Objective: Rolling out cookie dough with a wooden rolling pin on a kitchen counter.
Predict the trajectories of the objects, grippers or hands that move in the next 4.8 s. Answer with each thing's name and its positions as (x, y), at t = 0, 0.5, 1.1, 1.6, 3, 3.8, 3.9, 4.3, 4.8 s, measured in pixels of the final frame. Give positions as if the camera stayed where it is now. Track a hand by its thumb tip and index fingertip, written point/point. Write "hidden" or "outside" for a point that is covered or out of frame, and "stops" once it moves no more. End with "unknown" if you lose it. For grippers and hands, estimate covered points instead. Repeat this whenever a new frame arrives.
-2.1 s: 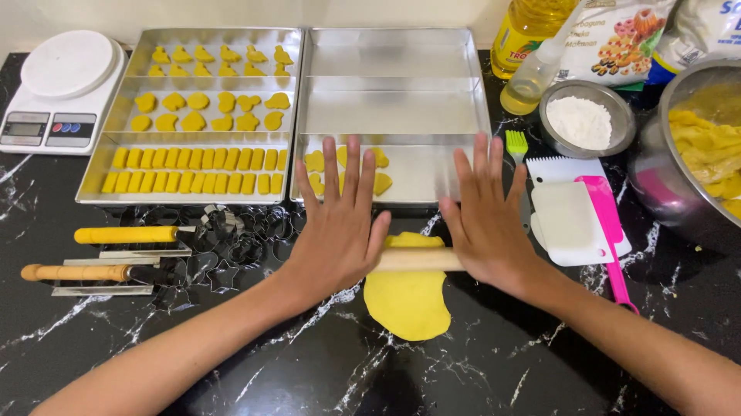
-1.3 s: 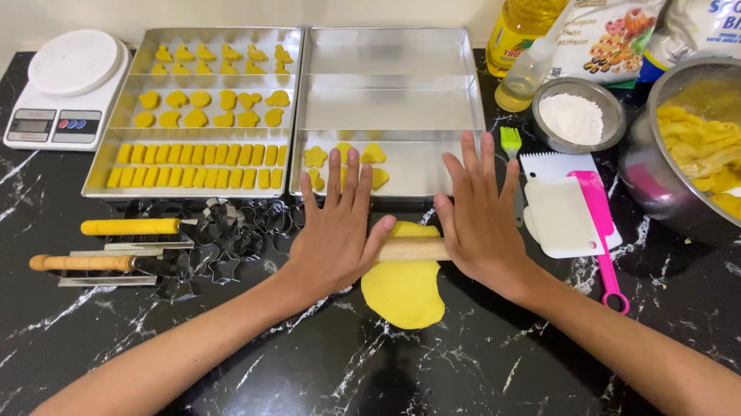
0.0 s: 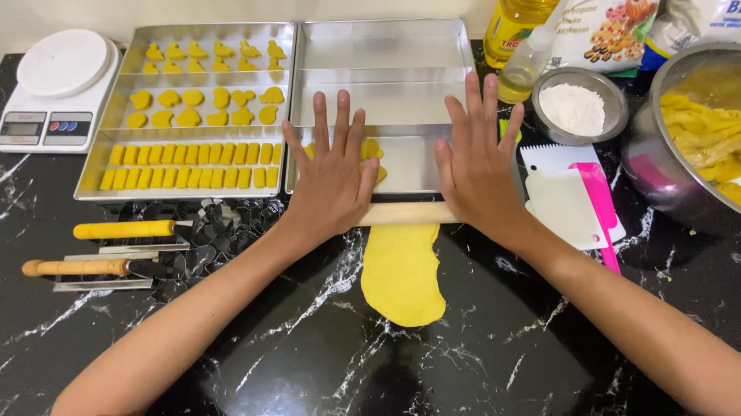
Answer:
wooden rolling pin: (405, 213) (404, 209) (406, 252) (410, 283) (408, 325) (406, 332) (421, 291) (532, 179) (505, 165)
left hand: (374, 164)/(356, 115) (369, 147)/(353, 111) (365, 233)/(355, 173) (366, 299)/(363, 239) (391, 296)/(384, 234) (365, 271)/(371, 226) (342, 229)/(350, 193) (447, 283)/(449, 247) (451, 279)/(456, 240)
right hand: (441, 144)/(453, 98) (438, 134)/(449, 100) (438, 230)/(441, 175) (450, 296)/(436, 245) (422, 295)/(418, 233) (443, 351)/(442, 313) (462, 321)/(467, 285) (521, 196)/(540, 162) (497, 182)/(512, 142)

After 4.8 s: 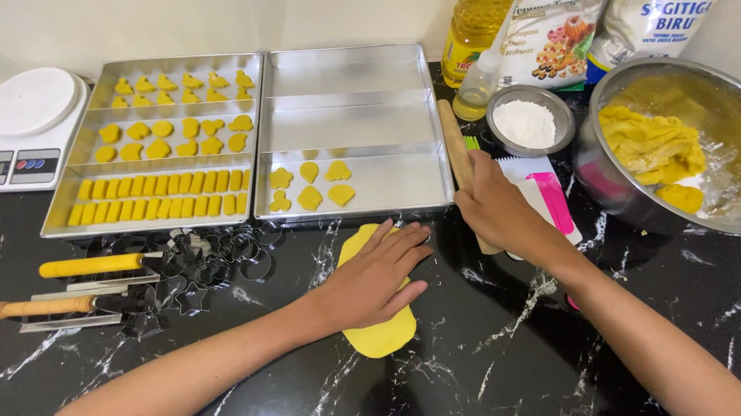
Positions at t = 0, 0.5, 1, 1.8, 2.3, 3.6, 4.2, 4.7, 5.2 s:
flat sheet of yellow dough: (379, 290) (379, 290) (379, 290) (379, 290) (379, 290) (370, 292) (362, 296) (354, 299) (338, 305)
white rectangular dough scraper: (535, 213) (535, 213) (535, 213) (538, 196) (450, 268) (416, 276) (406, 277) (402, 265) (366, 275)
left hand: (423, 288)/(426, 250) (421, 288)/(425, 250) (453, 280)/(458, 245) (397, 271)/(403, 244) (387, 293)/(390, 236) (389, 306)/(395, 281) (368, 310)/(378, 289) (354, 303)/(370, 286) (337, 298)/(348, 276)
right hand: (463, 191)/(475, 153) (498, 189)/(510, 182) (497, 235)/(541, 193) (534, 189)/(555, 187) (443, 255)/(449, 206) (412, 257)/(417, 229) (400, 251)/(406, 221) (398, 239)/(401, 211) (362, 251)/(361, 226)

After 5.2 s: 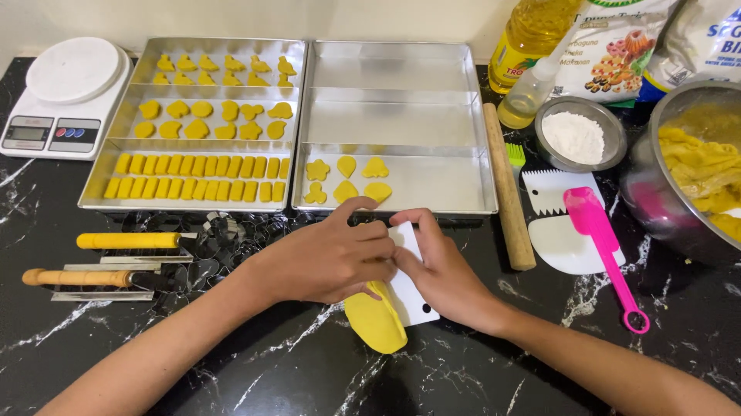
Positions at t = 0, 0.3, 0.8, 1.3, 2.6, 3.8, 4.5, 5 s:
wooden rolling pin: (507, 185) (507, 185) (507, 185) (507, 185) (507, 185) (513, 188) (431, 233) (416, 296)
flat sheet of yellow dough: (375, 303) (395, 309) (414, 290) (405, 288) (411, 317) stops
white rectangular dough scraper: (408, 275) (490, 240) (565, 229) (567, 235) stops
left hand: (373, 295)/(386, 274) (386, 308)/(384, 282) (428, 286)/(414, 275) (402, 284)/(401, 264) (434, 323)/(440, 275) (438, 338)/(459, 273) (371, 199)/(344, 210) (371, 260)/(365, 206)
right hand: (399, 250)/(399, 225) (479, 216)/(476, 185) (555, 211)/(550, 185) (439, 285)/(423, 250) (470, 273)/(481, 261) (497, 224)/(527, 174) (454, 265)/(447, 220) (446, 286)/(447, 262)

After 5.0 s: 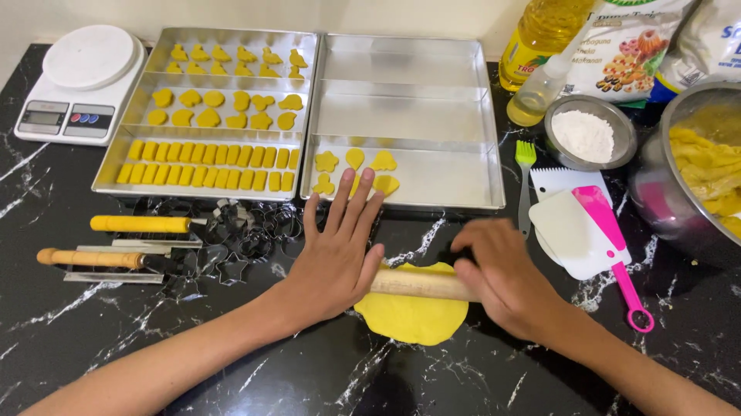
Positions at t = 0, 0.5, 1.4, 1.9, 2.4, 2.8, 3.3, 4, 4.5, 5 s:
wooden rolling pin: (423, 285) (419, 290) (427, 325) (425, 334) (422, 341) (421, 330) (419, 312) (418, 285) (423, 293) (422, 286)
left hand: (379, 248)/(374, 193) (373, 270)/(374, 218) (385, 305)/(369, 241) (382, 313)/(368, 236) (381, 325)/(372, 249) (384, 306)/(379, 231) (379, 280)/(384, 209) (378, 234)/(381, 172) (384, 234)/(385, 175) (391, 253)/(381, 193)
right hand: (453, 276)/(454, 252) (459, 272)/(459, 247) (465, 312)/(471, 300) (462, 310)/(458, 277) (454, 310)/(455, 270) (456, 296)/(451, 252) (459, 279)/(451, 230) (467, 232)/(461, 187) (464, 235)/(461, 198) (453, 252)/(457, 204)

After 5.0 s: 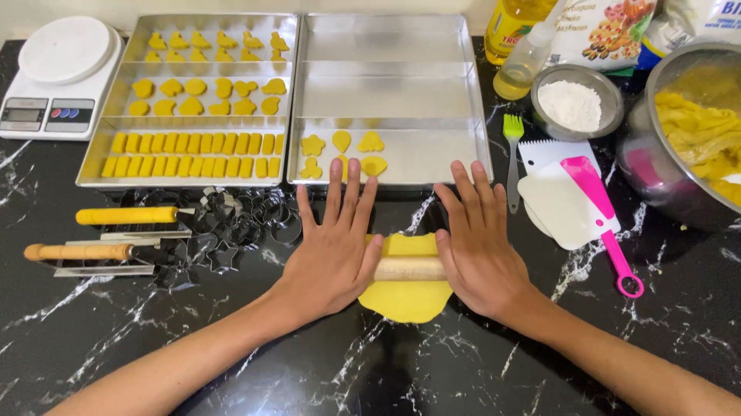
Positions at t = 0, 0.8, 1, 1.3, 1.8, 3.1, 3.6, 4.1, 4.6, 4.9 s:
wooden rolling pin: (410, 268) (404, 237) (403, 240) (410, 239) (404, 223) (390, 202) (393, 207) (531, 163) (553, 124) (526, 128)
flat sheet of yellow dough: (405, 281) (401, 271) (401, 272) (403, 271) (402, 268) stops
left hand: (378, 237)/(365, 178) (365, 182)/(352, 128) (365, 181)/(352, 128) (373, 203)/(362, 145) (365, 180)/(355, 128) (355, 199)/(345, 193) (343, 227)/(339, 209) (447, 286)/(459, 229) (445, 299)/(448, 226) (445, 299)/(447, 223)
right hand: (440, 233)/(442, 185) (440, 186)/(438, 145) (437, 190)/(436, 150) (435, 202)/(441, 157) (424, 182)/(431, 136) (430, 218)/(422, 197) (429, 226)/(434, 211) (578, 191)/(576, 155) (566, 154)/(572, 129) (524, 150)/(538, 121)

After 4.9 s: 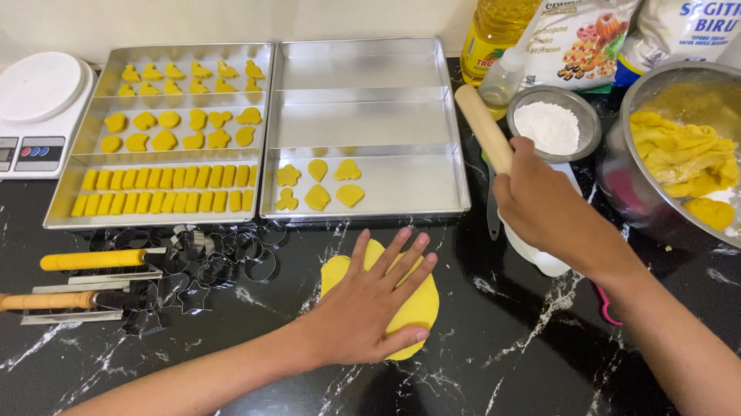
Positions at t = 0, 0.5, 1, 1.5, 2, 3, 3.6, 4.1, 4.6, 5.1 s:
wooden rolling pin: (501, 158) (477, 170) stops
flat sheet of yellow dough: (381, 299) (381, 299) (381, 299) (381, 299) (381, 299) (380, 305) (377, 308) (371, 309) (365, 313) (353, 311)
white rectangular dough scraper: (544, 237) (544, 237) (544, 237) (544, 237) (526, 233) (471, 254) (444, 270) (420, 285) (411, 295) (390, 292)
left hand: (428, 333)/(428, 254) (430, 346)/(426, 252) (431, 346)/(428, 253) (419, 295)/(415, 240) (406, 279)/(412, 249) (396, 297)/(415, 284) (389, 299)/(410, 292) (375, 296)/(400, 287) (359, 296)/(384, 290) (338, 293)/(362, 287)
right hand: (504, 176)/(518, 146) (474, 180)/(492, 152) (518, 172)/(529, 165) (515, 243)/(543, 176) (511, 219)/(521, 190) (447, 229)/(460, 208) (421, 238)/(430, 220) (405, 251)/(410, 233) (394, 260)/(398, 241) (381, 260)/(376, 238)

